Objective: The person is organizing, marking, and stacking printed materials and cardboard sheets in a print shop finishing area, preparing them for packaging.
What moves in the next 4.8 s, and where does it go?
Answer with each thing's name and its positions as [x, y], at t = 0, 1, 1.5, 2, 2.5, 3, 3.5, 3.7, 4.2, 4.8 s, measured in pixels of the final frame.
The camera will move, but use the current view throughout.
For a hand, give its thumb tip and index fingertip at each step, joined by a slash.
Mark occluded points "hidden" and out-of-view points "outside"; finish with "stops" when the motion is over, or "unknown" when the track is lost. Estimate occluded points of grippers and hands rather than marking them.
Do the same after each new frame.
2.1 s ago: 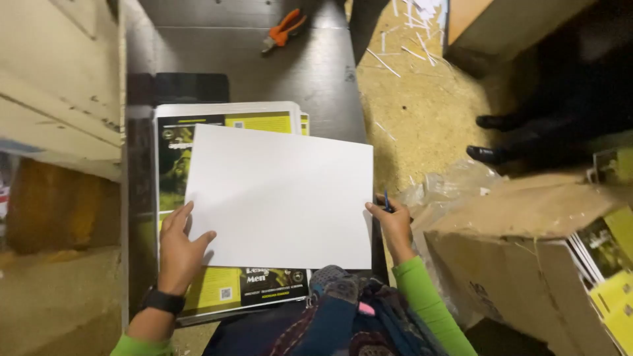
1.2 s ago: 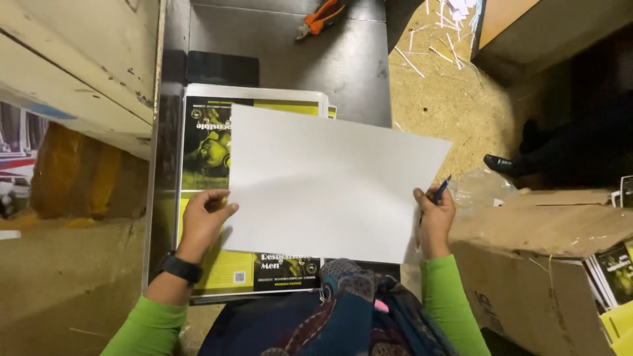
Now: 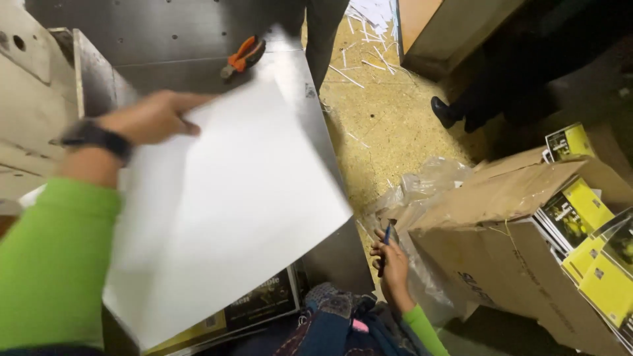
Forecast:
blue craft knife: [385, 245] [315, 156] [314, 154] [314, 154] [317, 162] [324, 189] [333, 217] [336, 227] [344, 254] [351, 280]
left hand: [196, 133]/[216, 96] [299, 204]/[306, 158] [295, 194]/[306, 159] [294, 184]/[306, 156] [296, 183]/[307, 156] [309, 207]/[306, 155] [315, 210]/[306, 156] [315, 210]/[305, 156] [319, 216]/[308, 156] [317, 217]/[306, 155]
right hand: [381, 247]/[377, 230] [315, 164]/[317, 149] [313, 160]/[314, 146] [313, 160]/[313, 148] [316, 168]/[315, 159] [325, 195]/[324, 187] [332, 223]/[331, 215] [335, 230]/[333, 221] [343, 258]/[342, 247] [351, 287]/[350, 271]

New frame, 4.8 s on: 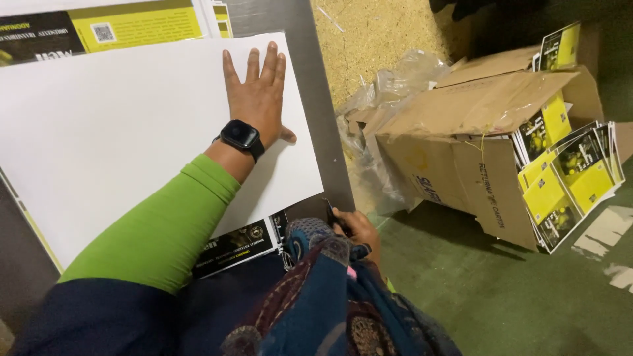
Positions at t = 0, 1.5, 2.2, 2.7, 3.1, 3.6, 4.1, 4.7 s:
large white sheet: [154, 140] [172, 150] [184, 169] [166, 167] [162, 160] [156, 158] stops
blue craft knife: [335, 218] [354, 160] [357, 103] [342, 97] [345, 98] [334, 140] [304, 91] [306, 87]
left hand: [296, 144]/[282, 54] [261, 29]/[253, 28] [300, 73]/[293, 71] [280, 61]/[274, 60] [255, 59]/[248, 28] [295, 163]/[300, 120] [286, 155]/[294, 95] [285, 143]/[287, 86]
right hand: [335, 225]/[335, 209] [330, 166]/[334, 159] [331, 107]/[337, 98] [320, 98]/[320, 95] [339, 109]/[337, 102] [332, 148]/[336, 138] [305, 101]/[307, 83] [307, 97]/[309, 82]

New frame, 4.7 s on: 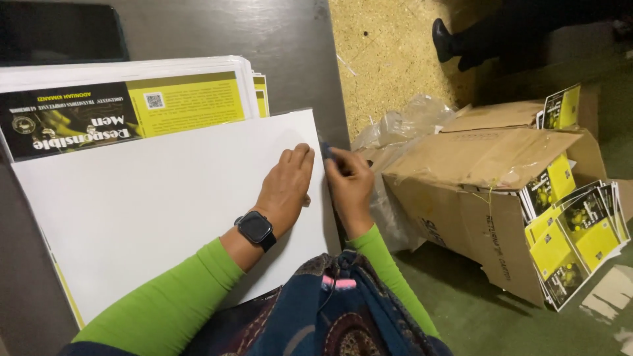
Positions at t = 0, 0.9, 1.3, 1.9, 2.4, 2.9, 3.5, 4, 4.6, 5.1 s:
blue craft knife: [327, 153] [325, 161] [331, 187] [345, 245] [355, 283] [324, 171] [333, 158] [332, 160] [354, 174] [378, 168]
left hand: [302, 201]/[309, 151] [303, 199]/[308, 144] [303, 199]/[307, 143] [302, 201]/[305, 144] [300, 202]/[304, 146] [306, 203]/[308, 141] [303, 206]/[315, 129] [310, 187]/[323, 132] [314, 156]/[310, 159] [306, 125]/[300, 103]
right hand: [327, 162]/[331, 149] [324, 167]/[325, 157] [331, 194]/[330, 185] [341, 249]/[341, 239] [348, 291]/[350, 276] [322, 180]/[326, 166] [334, 168]/[337, 154] [332, 169]/[335, 158] [353, 178]/[355, 174] [385, 152]/[382, 154]

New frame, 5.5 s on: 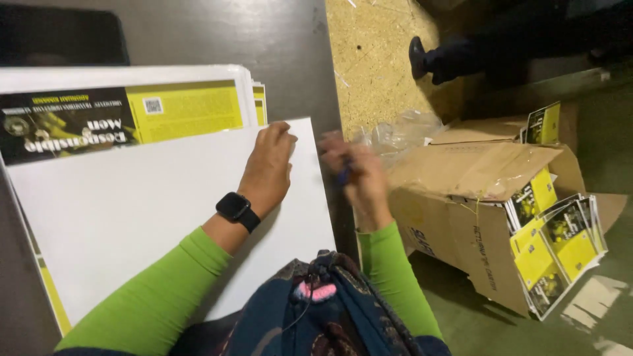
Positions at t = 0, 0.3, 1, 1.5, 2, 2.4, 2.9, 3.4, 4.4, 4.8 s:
blue craft knife: [345, 172] [358, 147] [318, 138] [318, 135] [318, 135] [319, 140] [323, 169] [332, 206] [343, 268] [348, 285]
left hand: [284, 162]/[294, 141] [296, 187]/[300, 136] [298, 180]/[305, 132] [297, 177]/[305, 132] [293, 171]/[304, 131] [296, 168]/[305, 130] [290, 166]/[304, 130] [289, 167]/[303, 131] [296, 182]/[301, 122] [296, 182]/[299, 120]
right hand: [350, 153]/[340, 154] [358, 138]/[359, 138] [318, 146]/[320, 135] [319, 144]/[321, 133] [319, 144]/[321, 133] [315, 145]/[318, 140] [324, 179]/[325, 173] [329, 213]/[332, 208] [341, 271]/[340, 265] [350, 285]/[357, 298]

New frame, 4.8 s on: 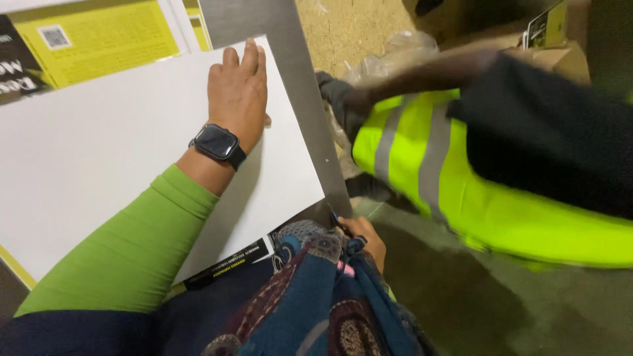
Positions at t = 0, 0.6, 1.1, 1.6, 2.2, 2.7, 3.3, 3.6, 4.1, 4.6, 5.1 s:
large white sheet: [148, 163] [155, 192] [159, 197] [162, 200] [157, 181] [169, 176] [209, 113] [205, 130] stops
blue craft knife: [340, 222] [351, 169] [313, 133] [321, 66] [349, 158] [430, 162] [391, 173] [373, 164] [334, 98] [284, 3] outside
left hand: [270, 123]/[258, 47] [253, 106]/[247, 38] [251, 67]/[251, 57] [262, 58]/[261, 60] [223, 29]/[221, 31] [341, 56]/[333, 56] [317, 167]/[317, 166] [342, 161]/[349, 158] [271, 95]/[269, 14] [270, 72]/outside [264, 64]/outside
right hand: [343, 222]/[351, 233] [335, 157]/[343, 159] [305, 122]/[312, 118] [290, 72]/[299, 63] [322, 168]/[328, 161] [404, 176]/[424, 152] [367, 181]/[374, 163] [362, 177]/[363, 156] [327, 112]/[335, 92] [284, 19]/outside [283, 13]/outside

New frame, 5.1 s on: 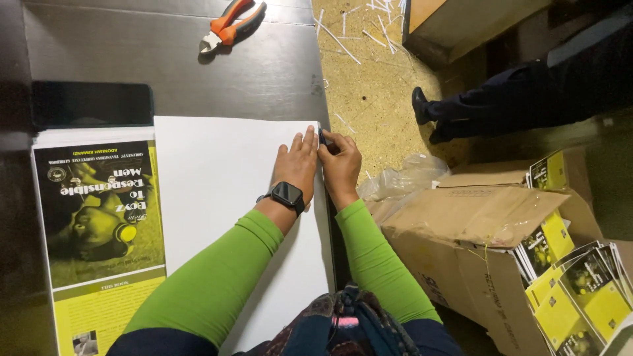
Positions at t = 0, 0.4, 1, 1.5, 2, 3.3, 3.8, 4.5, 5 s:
large white sheet: [243, 229] [243, 229] [243, 229] [243, 229] [243, 229] [243, 229] [243, 229] [240, 230] [259, 275]
blue craft knife: [323, 139] [324, 137] [324, 138] [325, 143] [331, 181] [343, 297] [348, 330] [375, 324] [385, 188]
left hand: [301, 183]/[317, 136] [299, 184]/[318, 135] [304, 207]/[317, 136] [303, 206]/[317, 136] [302, 190]/[319, 136] [310, 201]/[319, 133] [314, 202]/[319, 137] [310, 168]/[303, 125] [340, 152]/[331, 147]
right hand: [321, 148]/[323, 134] [322, 147]/[323, 131] [323, 146]/[323, 132] [326, 151]/[324, 138] [330, 190]/[329, 175] [341, 301]/[341, 288] [345, 333]/[344, 316] [373, 334]/[373, 320] [360, 187]/[368, 177]

